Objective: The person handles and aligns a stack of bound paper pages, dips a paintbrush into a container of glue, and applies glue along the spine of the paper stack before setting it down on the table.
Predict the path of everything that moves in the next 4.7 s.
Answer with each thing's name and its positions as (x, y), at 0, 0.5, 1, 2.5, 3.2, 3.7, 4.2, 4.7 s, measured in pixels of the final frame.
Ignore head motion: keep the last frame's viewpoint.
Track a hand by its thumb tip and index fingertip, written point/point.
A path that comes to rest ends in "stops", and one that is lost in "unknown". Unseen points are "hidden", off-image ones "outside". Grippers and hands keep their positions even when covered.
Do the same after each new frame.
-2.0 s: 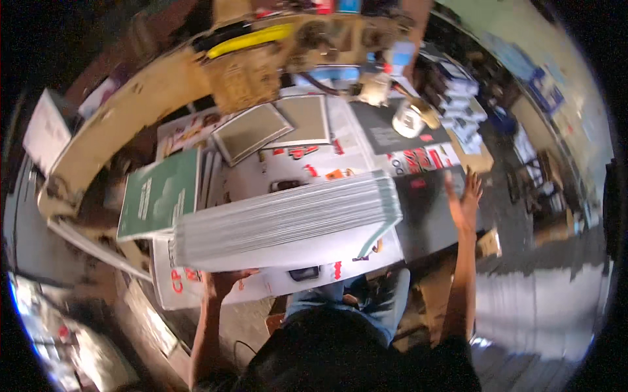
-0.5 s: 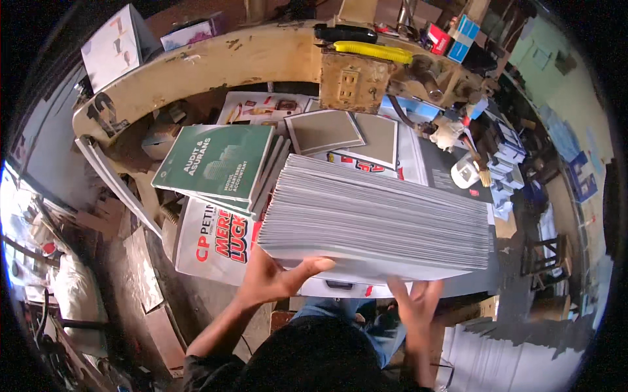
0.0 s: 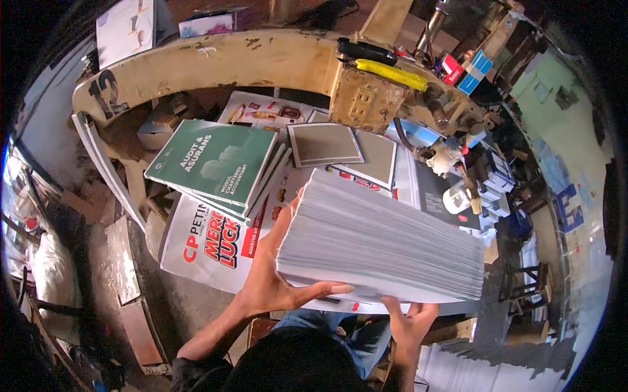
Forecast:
thick stack of sewn white paper pages: (378, 245) (317, 263) (317, 228) (348, 253) (336, 249) (379, 244) (327, 248) (333, 249)
left hand: (341, 293)/(311, 205) (292, 261)/(276, 233) (277, 251)/(263, 229) (297, 276)/(283, 244) (332, 282)/(357, 194) (320, 251)/(360, 159) (265, 258)/(254, 219) (257, 256)/(241, 225)
right hand: (382, 298)/(418, 275) (339, 303)/(368, 274) (353, 293)/(395, 262) (359, 296)/(381, 274) (350, 294)/(387, 269) (373, 301)/(405, 273) (390, 298)/(422, 248) (380, 280)/(421, 255)

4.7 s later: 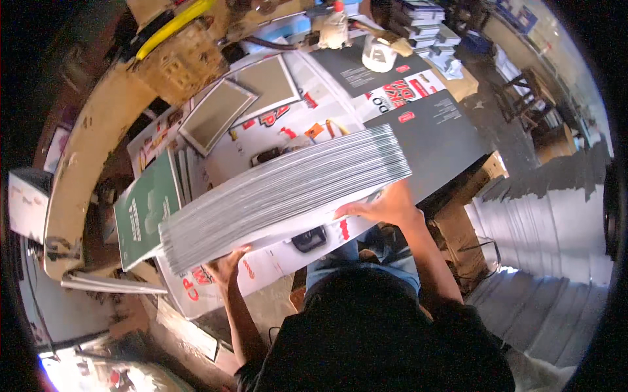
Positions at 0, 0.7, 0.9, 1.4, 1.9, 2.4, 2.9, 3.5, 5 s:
thick stack of sewn white paper pages: (285, 198) (302, 205) (305, 210) (301, 210) (303, 216) (299, 216) (295, 242) (285, 203) (305, 220)
left hand: (243, 247)/(212, 234) (235, 276)/(221, 250) (252, 261)/(230, 254) (239, 231)/(226, 225) (273, 307)/(254, 288) (259, 287)/(249, 278) (209, 298)/(174, 258) (243, 273)/(181, 227) (227, 285)/(198, 275)
right hand: (338, 201)/(364, 144) (360, 205)/(382, 162) (361, 215)/(379, 166) (335, 206)/(352, 175) (335, 208)/(355, 176) (380, 244)/(374, 233) (403, 209)/(366, 161) (401, 175)/(357, 118) (385, 195)/(385, 186)

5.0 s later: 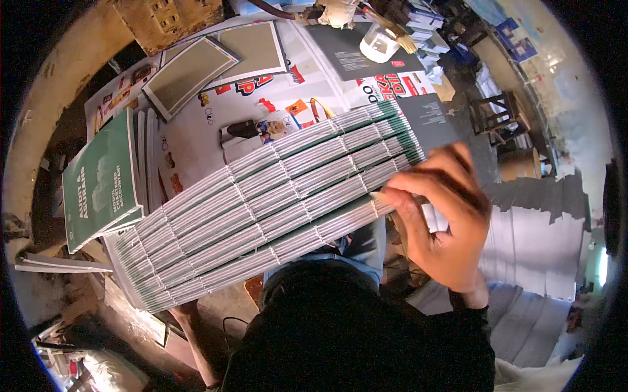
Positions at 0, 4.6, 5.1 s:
thick stack of sewn white paper pages: (270, 206) (250, 213) (254, 210)
right hand: (392, 196)/(397, 188) (313, 178)/(313, 169) (313, 180)/(313, 165)

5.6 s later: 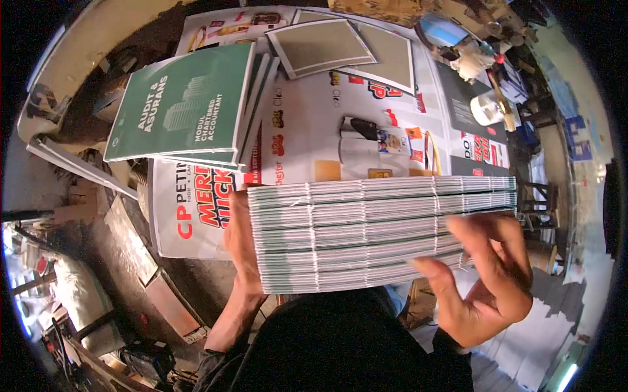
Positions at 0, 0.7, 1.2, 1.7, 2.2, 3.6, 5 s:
thick stack of sewn white paper pages: (396, 225) (374, 233) (376, 232) (367, 232) (354, 231) (362, 205) (385, 210)
right hand: (431, 256)/(444, 216) (378, 241)/(363, 219) (459, 208)/(451, 170) (448, 219)/(464, 194) (511, 182)/(507, 167) (440, 247)/(475, 193) (422, 243)/(426, 179)

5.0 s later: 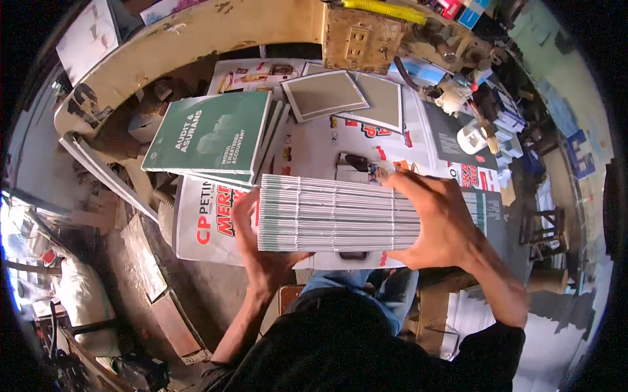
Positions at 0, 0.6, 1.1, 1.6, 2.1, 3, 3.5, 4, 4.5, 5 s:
thick stack of sewn white paper pages: (363, 216) (373, 166) (353, 226) (333, 249) (339, 204) (342, 201) (344, 197) (349, 209) (347, 215) (403, 176)
left hand: (303, 240)/(256, 205) (254, 168)/(315, 196) (269, 245)/(270, 230) (256, 278)/(251, 237) (267, 234)/(261, 213) (278, 229)/(253, 201) (266, 214)/(239, 190) (264, 226)/(257, 203) (286, 240)/(280, 212) (346, 227)/(365, 91)
right hand: (394, 241)/(389, 184) (406, 189)/(391, 159) (361, 290)/(367, 275) (379, 312)/(378, 276) (388, 246)/(410, 206) (384, 243)/(408, 210) (389, 238)/(426, 192) (395, 246)/(439, 201) (389, 242)/(406, 182) (390, 243)/(418, 204)

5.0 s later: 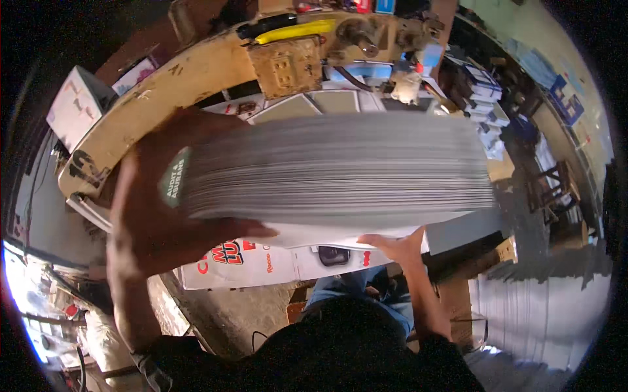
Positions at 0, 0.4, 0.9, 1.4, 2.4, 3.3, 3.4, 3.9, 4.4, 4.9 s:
thick stack of sewn white paper pages: (339, 176) (350, 185) (352, 217) (354, 201) (324, 192) (324, 215) (325, 217) (324, 209) (306, 217) (321, 219)
left hand: (262, 228)/(237, 125) (296, 236)/(262, 157) (299, 264)/(268, 212) (312, 264)/(276, 185) (299, 240)/(283, 134) (265, 255)/(243, 232) (273, 253)/(255, 233) (250, 247)/(231, 225) (200, 256)/(209, 238) (254, 251)/(237, 238)
right hand: (360, 242)/(386, 199) (354, 250)/(379, 208) (357, 256)/(370, 229) (353, 256)/(371, 223) (349, 256)/(375, 209) (396, 227)/(418, 177) (395, 231)/(415, 187) (372, 230)/(405, 183) (369, 236)/(401, 195) (376, 242)/(398, 212)

